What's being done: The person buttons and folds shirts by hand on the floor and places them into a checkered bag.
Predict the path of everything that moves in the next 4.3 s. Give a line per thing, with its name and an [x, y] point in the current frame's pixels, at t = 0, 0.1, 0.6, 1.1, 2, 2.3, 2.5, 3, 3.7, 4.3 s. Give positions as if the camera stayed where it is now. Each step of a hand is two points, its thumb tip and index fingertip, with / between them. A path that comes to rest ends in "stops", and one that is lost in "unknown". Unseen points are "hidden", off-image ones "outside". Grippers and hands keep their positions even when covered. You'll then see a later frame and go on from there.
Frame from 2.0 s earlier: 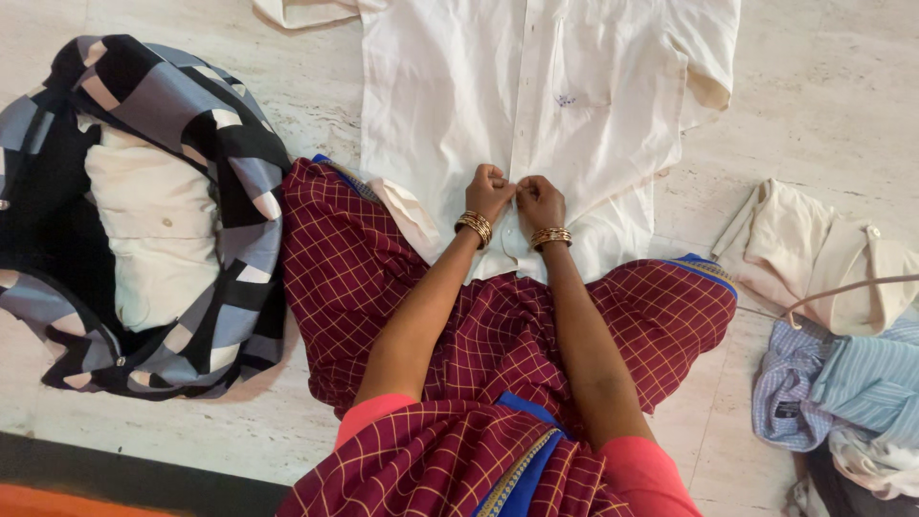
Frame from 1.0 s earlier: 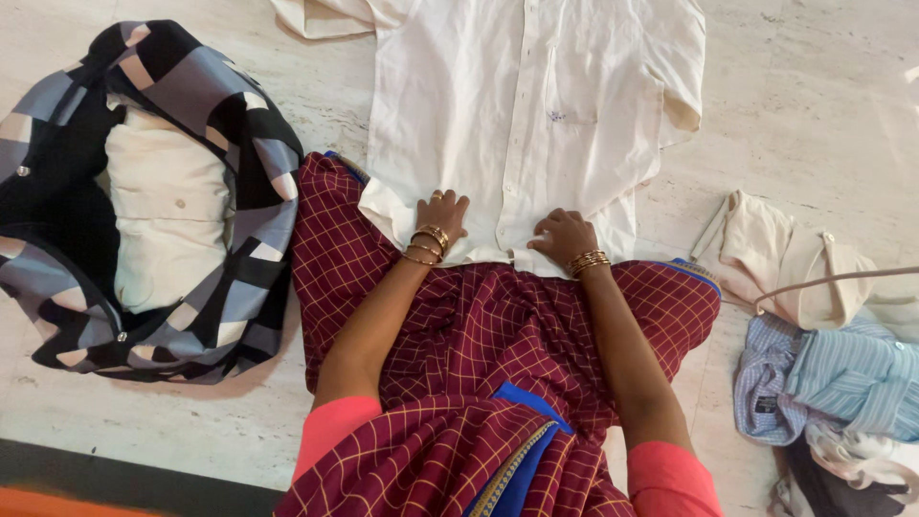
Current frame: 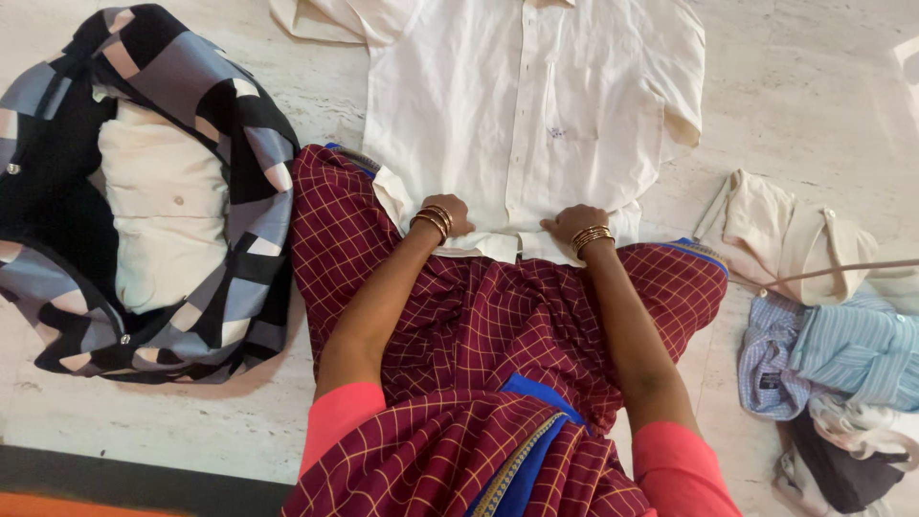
left hand: [471, 227]/[455, 225] [476, 215]/[462, 220] [487, 172]/[490, 171] [504, 161]/[498, 162] [502, 161]/[501, 161] [500, 163]/[499, 166] [497, 161]/[494, 160] [494, 163]/[483, 159] [500, 158]/[485, 152] [434, 201]/[423, 180]
right hand: [542, 223]/[570, 243] [535, 200]/[547, 207] [514, 169]/[518, 166] [514, 166]/[522, 162] [509, 167]/[511, 163] [504, 166]/[508, 162] [503, 166]/[508, 162] [505, 168]/[505, 165] [507, 159]/[511, 158] [545, 229]/[556, 209]

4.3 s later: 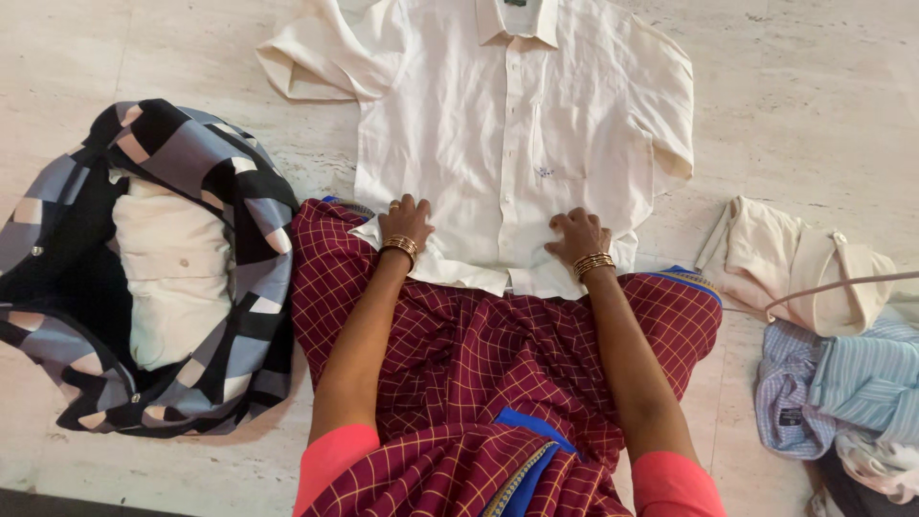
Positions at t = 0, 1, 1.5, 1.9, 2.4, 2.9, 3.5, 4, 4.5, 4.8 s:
white long-sleeved button-up shirt: [507, 161] [502, 191] [500, 183] [499, 174] [503, 173] [500, 170] [497, 172] [500, 178] [508, 199] [508, 203]
left hand: [432, 230]/[421, 211] [468, 267]/[466, 256] [485, 231]/[479, 242] [488, 193]/[488, 189] [496, 189]/[494, 193] [498, 185]/[498, 191] [494, 189]/[490, 188] [471, 199]/[463, 188] [458, 252]/[446, 261] [487, 248]/[480, 243]
right hand: [544, 251]/[553, 230] [510, 276]/[521, 272] [484, 196]/[507, 189] [510, 188]/[515, 184] [505, 188]/[509, 185] [508, 183]/[502, 186] [497, 190]/[504, 189] [526, 204]/[525, 201] [535, 256]/[550, 267] [526, 240]/[532, 247]

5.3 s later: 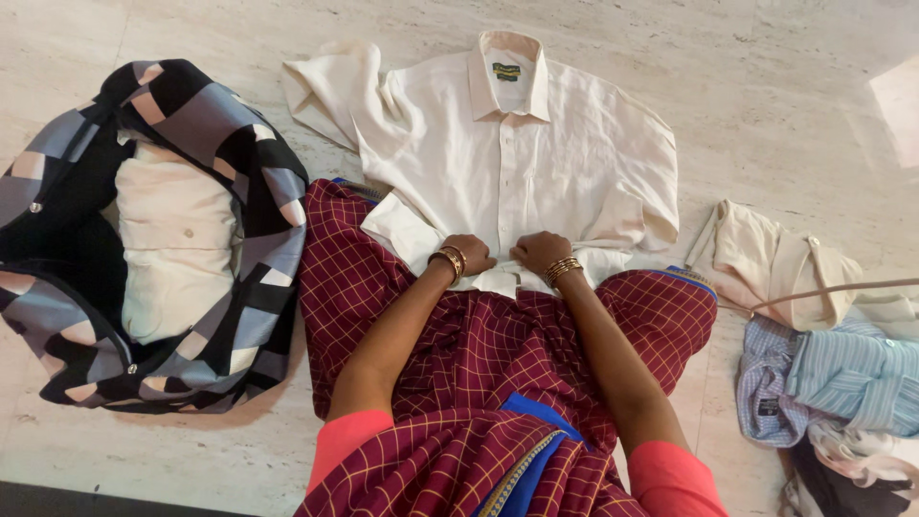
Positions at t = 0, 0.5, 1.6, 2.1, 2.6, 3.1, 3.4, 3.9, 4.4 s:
left hand: [494, 261]/[476, 267] [495, 262]/[476, 269] [493, 184]/[498, 195] [490, 191]/[499, 189] [502, 189]/[498, 183] stops
right hand: [511, 253]/[524, 261] [551, 240]/[557, 235] [512, 189]/[511, 185] [495, 191]/[506, 180] [509, 192]/[515, 189] [508, 191]/[512, 190] stops

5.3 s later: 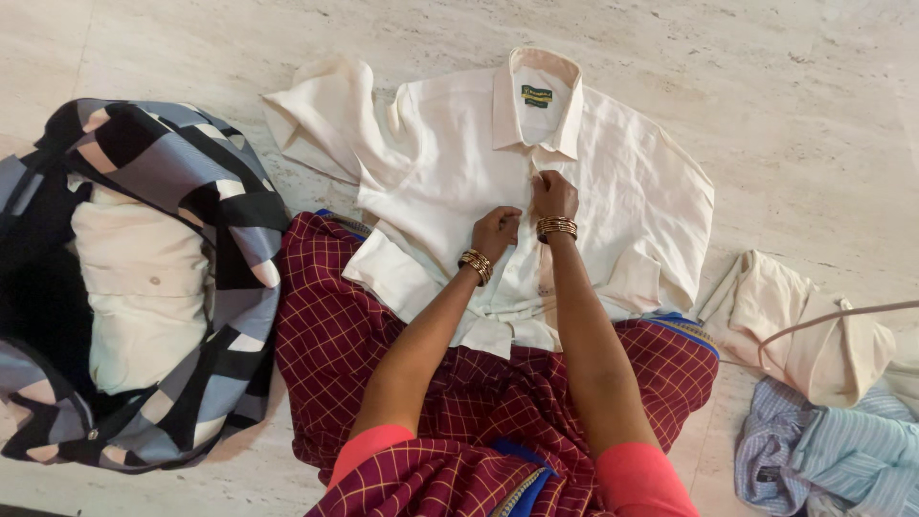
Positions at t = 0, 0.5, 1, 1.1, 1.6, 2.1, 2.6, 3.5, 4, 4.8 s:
left hand: [519, 219]/[522, 213] [528, 173]/[526, 173] [530, 171]/[529, 171] [531, 170]/[529, 169] [530, 174]/[530, 170] [530, 173]/[519, 168] [526, 185]/[521, 163] [527, 140]/[523, 134] [522, 140]/[520, 134] [455, 169]/[415, 126]
right hand: [537, 178]/[542, 177] [538, 176]/[544, 176] [540, 173]/[544, 173] [541, 173]/[544, 172] [536, 176]/[535, 173] [536, 182]/[539, 177] [539, 192]/[541, 184] [539, 151]/[540, 151] [554, 147]/[552, 138] [652, 209]/[719, 186]

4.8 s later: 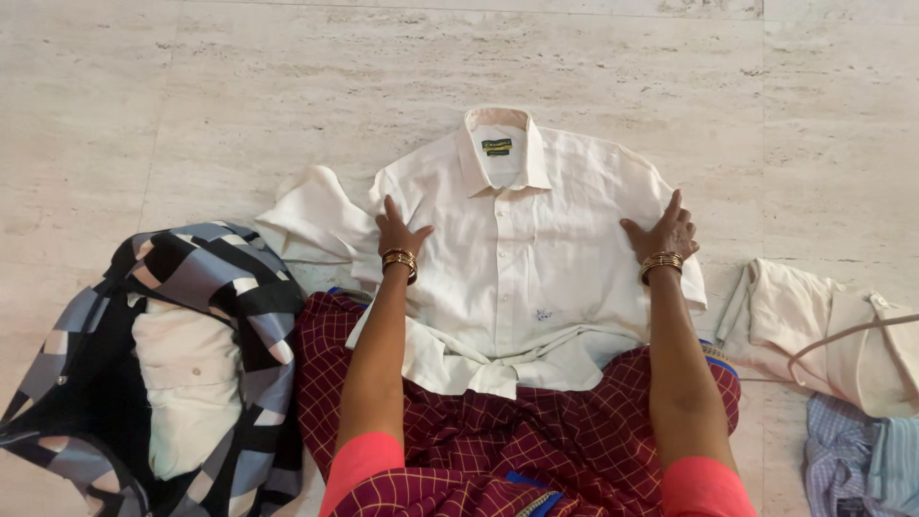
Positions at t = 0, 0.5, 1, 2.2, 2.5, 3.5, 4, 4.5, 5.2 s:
white long-sleeved button-up shirt: [508, 267] [543, 235] [633, 86] [544, 157] [544, 158] [540, 148] [539, 148] [531, 155] [515, 181]
left hand: [429, 227]/[387, 197] [478, 79]/[475, 79] outside outside outside [425, 265]/[420, 259] [412, 271]/[413, 269] [400, 283]/[406, 280] [388, 278]/[417, 262]
right hand: [620, 226]/[678, 192] [777, 152]/[787, 144] [678, 239]/[700, 215] [540, 309]/[561, 278] [541, 315]/[560, 283] [549, 324]/[576, 270] [538, 319]/[556, 275] [570, 315]/[567, 303] outside

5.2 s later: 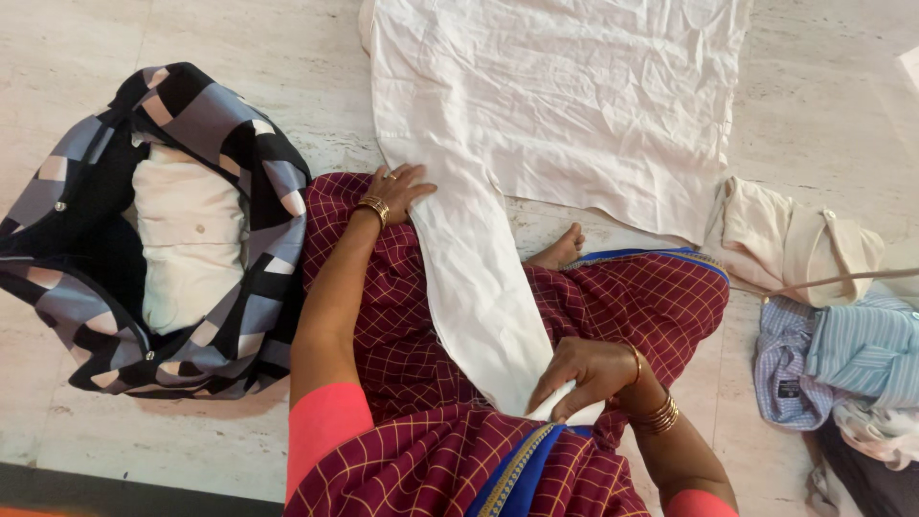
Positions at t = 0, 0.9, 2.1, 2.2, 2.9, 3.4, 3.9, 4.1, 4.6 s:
white long-sleeved button-up shirt: [553, 89] [555, 107] [549, 130] [548, 134] [547, 117] [554, 120] [565, 145] [565, 134] [549, 101]
left hand: [400, 203]/[430, 191] [422, 157]/[408, 139] [491, 247]/[498, 209] [489, 255]/[495, 222] [519, 211]/[515, 180] [525, 204]/[522, 172] [528, 206]/[527, 167] [530, 212]/[528, 172] [518, 213]/[514, 182]
right hand: [558, 421]/[533, 407] [606, 191]/[611, 178] [561, 228]/[558, 209] [557, 234]/[554, 217] [521, 159]/[526, 132] [593, 69]/[611, 53] outside outside [595, 106]/[586, 90]

